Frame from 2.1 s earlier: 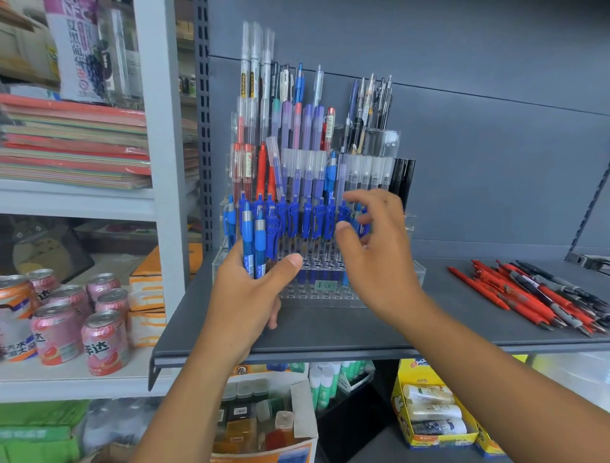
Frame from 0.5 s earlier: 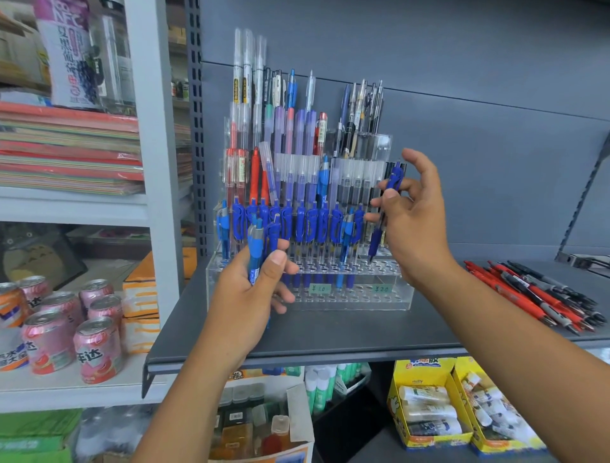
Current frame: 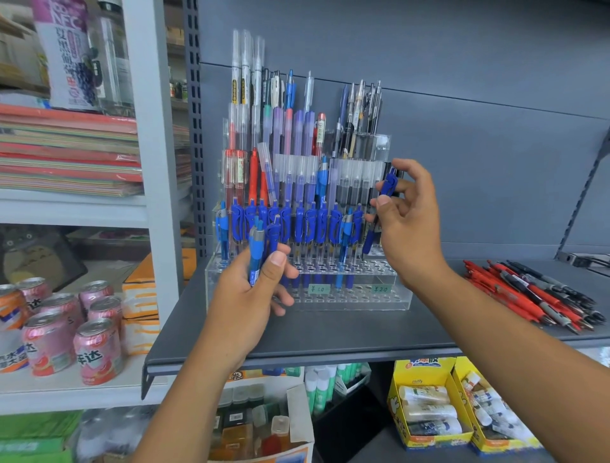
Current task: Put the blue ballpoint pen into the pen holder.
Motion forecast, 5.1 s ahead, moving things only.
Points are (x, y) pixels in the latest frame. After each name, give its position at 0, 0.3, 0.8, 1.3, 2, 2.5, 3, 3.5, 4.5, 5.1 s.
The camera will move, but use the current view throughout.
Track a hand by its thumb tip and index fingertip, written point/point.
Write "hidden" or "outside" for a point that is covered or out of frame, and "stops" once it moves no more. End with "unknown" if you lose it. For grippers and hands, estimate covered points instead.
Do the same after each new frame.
dark blue ballpoint pen: (379, 212) (377, 211) (370, 228) (368, 242) stops
dark blue ballpoint pen: (273, 244) (274, 244) (274, 245) (274, 246) (287, 249) (338, 233) (374, 223) (393, 213) (381, 235) (379, 239)
light blue ballpoint pen: (256, 258) (257, 257) (257, 258) (257, 258) (265, 259) (252, 256) (262, 252) (272, 249) (280, 252) (292, 249)
light blue ballpoint pen: (253, 256) (254, 256) (254, 256) (254, 258) (260, 261) (248, 258) (250, 252) (254, 253) (262, 255) (272, 261)
left hand: (282, 253)/(290, 249) (281, 253)/(291, 250) (281, 252)/(291, 251) (283, 251)/(285, 246) (286, 254)/(296, 258) (269, 245)/(279, 265) (262, 261)/(267, 264) (273, 251)/(287, 246) (280, 254)/(294, 253) (294, 258)/(308, 261)
right hand: (383, 196)/(392, 161) (381, 194)/(388, 160) (370, 218)/(371, 186) (370, 230)/(369, 198) (293, 237)/(285, 228) (348, 192)/(349, 192) (383, 187)/(387, 164) (402, 182)/(410, 162) (383, 217)/(382, 198) (298, 241)/(289, 245)

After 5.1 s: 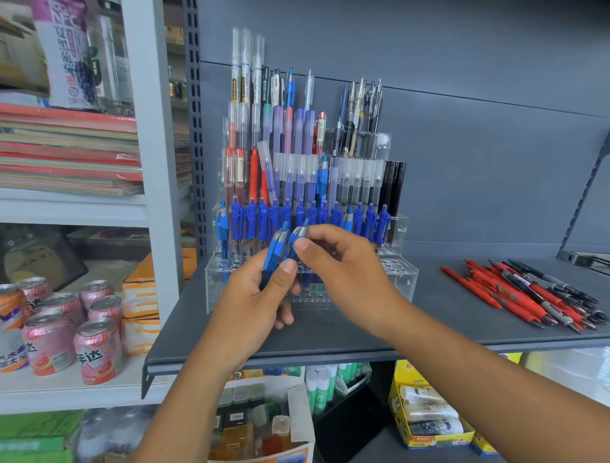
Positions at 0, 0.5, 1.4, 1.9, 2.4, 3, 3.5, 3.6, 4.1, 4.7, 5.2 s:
light blue ballpoint pen: (293, 248) (332, 222) (400, 209) (393, 227) (388, 240) stops
light blue ballpoint pen: (273, 260) (269, 257) (283, 254) (278, 254) (278, 268) (294, 254) (386, 202) (398, 200) (412, 213) (399, 240) (398, 239)
left hand: (295, 257)/(308, 260) (285, 252)/(297, 255) (289, 265)/(291, 256) (286, 260)/(289, 256) (292, 260)/(293, 259) (304, 268)/(301, 260) (305, 274)/(293, 284) (306, 275)/(290, 286) (300, 277)/(284, 288) (299, 276)/(282, 288) (297, 270)/(283, 283)
right hand: (298, 240)/(289, 244) (356, 198)/(346, 200) (415, 181)/(417, 156) (402, 205)/(399, 181) (390, 220)/(392, 192) (295, 237)/(289, 237) (396, 178)/(411, 146) (407, 179)/(422, 144) (419, 190)/(426, 161) (400, 228)/(399, 204) (398, 240)/(397, 205)

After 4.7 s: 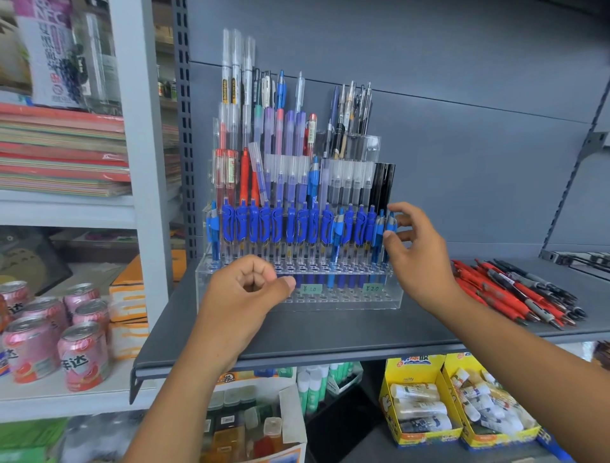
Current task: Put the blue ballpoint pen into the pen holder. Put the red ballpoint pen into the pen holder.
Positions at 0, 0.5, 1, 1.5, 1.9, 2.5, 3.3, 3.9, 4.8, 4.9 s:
solid red ballpoint pen: hidden hidden hidden hidden hidden hidden hidden hidden (458, 244) (461, 220)
red pen with clear barrel: hidden hidden hidden hidden hidden hidden hidden hidden (451, 245) (453, 228)
left hand: (291, 277)/(274, 289) (289, 271)/(275, 284) (268, 259)/(256, 273) (390, 287)/(365, 257) (490, 290)/(461, 278) (507, 283)/(481, 283) (500, 277)/(469, 279) (494, 296)/(449, 262) (463, 261)/(453, 250) (471, 242)/(464, 232)
right hand: (389, 229)/(389, 205) (388, 241)/(387, 206) (373, 264)/(362, 233) (450, 286)/(443, 267) (540, 285)/(523, 275) (521, 284)/(525, 279) (539, 265)/(561, 280) (546, 260)/(545, 269) (533, 261)/(525, 259) (532, 260)/(520, 252)

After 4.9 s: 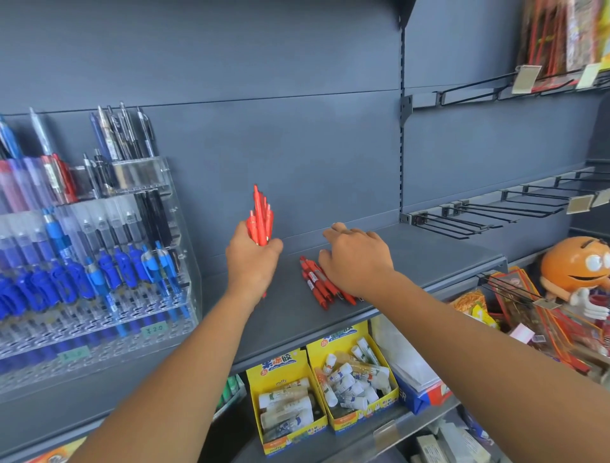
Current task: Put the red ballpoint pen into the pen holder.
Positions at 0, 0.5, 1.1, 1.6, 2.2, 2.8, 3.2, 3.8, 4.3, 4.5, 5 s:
solid red ballpoint pen: hidden hidden (131, 279) outside outside outside outside outside outside outside outside
solid red ballpoint pen: (259, 224) (256, 259) (131, 286) outside outside outside outside outside outside outside outside
red pen with clear barrel: (253, 235) (248, 261) (117, 290) outside outside outside outside outside outside outside outside
left hand: (273, 244)/(267, 235) (275, 268)/(270, 264) (159, 297)/(152, 284) outside outside outside outside outside outside outside outside
right hand: (326, 248)/(327, 239) (300, 254)/(303, 243) (192, 288)/(197, 273) outside outside outside outside outside outside outside outside

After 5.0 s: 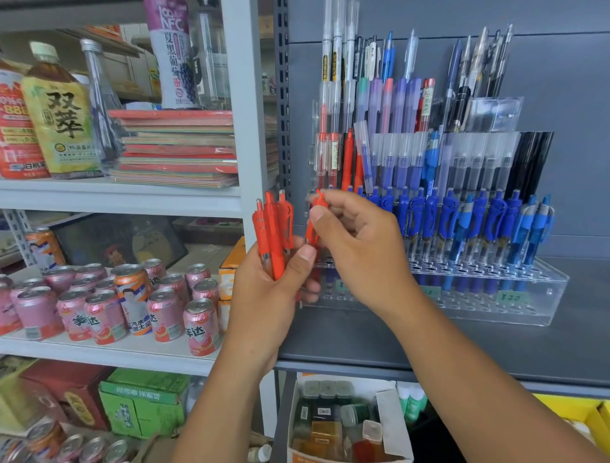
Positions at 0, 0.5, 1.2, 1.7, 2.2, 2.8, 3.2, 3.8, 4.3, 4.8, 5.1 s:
red pen with clear barrel: (312, 234) (378, 186) (343, 206) (331, 237) stops
red pen with clear barrel: (286, 237) (284, 238) (282, 237) (284, 239) (304, 231) (345, 206) (371, 197) (361, 200) (345, 231) (344, 236) (345, 237)
solid red ballpoint pen: (275, 245) (272, 247) (271, 247) (270, 246) (277, 237) (303, 241) (295, 239) (294, 237) (295, 239) (301, 238) (307, 235)
left hand: (310, 248)/(305, 244) (303, 247)/(301, 251) (299, 246)/(297, 252) (301, 243)/(295, 250) (299, 240)/(304, 243) (310, 247)/(317, 244) (300, 245)/(307, 247) (299, 243)/(304, 249) (300, 243)/(305, 246) (304, 243)/(312, 243) (306, 245)/(315, 254)
right hand: (316, 208)/(308, 199) (410, 155)/(426, 131) (349, 179)/(352, 150) (332, 202)/(332, 177) (326, 207)/(313, 205) (364, 173)/(360, 160) (388, 164)/(405, 136) (368, 172)/(375, 135) (343, 204)/(340, 182) (350, 201)/(339, 186) (327, 212)/(317, 224)

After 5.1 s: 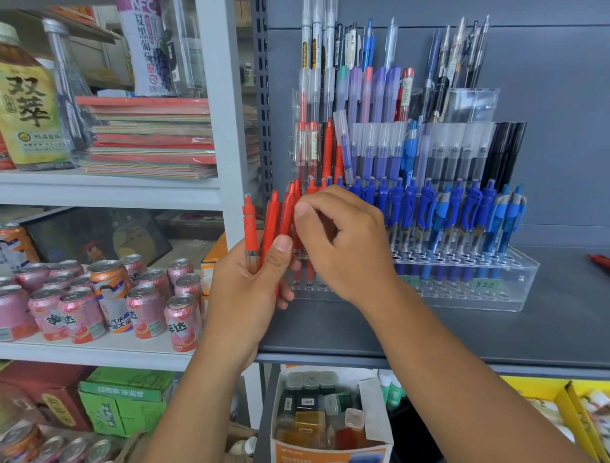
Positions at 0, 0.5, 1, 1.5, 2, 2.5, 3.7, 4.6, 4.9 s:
solid red ballpoint pen: (285, 226) (301, 209) (353, 184) (350, 193) (339, 212) (338, 229) hidden (340, 228) (340, 228)
solid red ballpoint pen: (270, 237) (278, 233) (272, 233) (270, 233) (270, 233) (268, 232) (318, 202) (390, 186) (373, 193)
red pen with clear barrel: (252, 248) (264, 251) (258, 251) (255, 251) (255, 252) (253, 251) (262, 245) stops
left hand: (283, 235)/(293, 245) (293, 236)/(308, 242) (287, 234)/(301, 235) (286, 234)/(300, 235) (286, 233)/(300, 234) (284, 232)/(300, 231) (282, 234)/(292, 230) (276, 245)/(289, 236) (279, 245)/(292, 237)
right hand: (305, 202)/(296, 215) (305, 192)/(305, 202) (364, 154)/(378, 138) (354, 163)/(368, 123) (338, 184)/(337, 154) (339, 191)/(334, 174) (335, 179)/(325, 181) (414, 154)/(429, 120) (393, 164)/(400, 123)

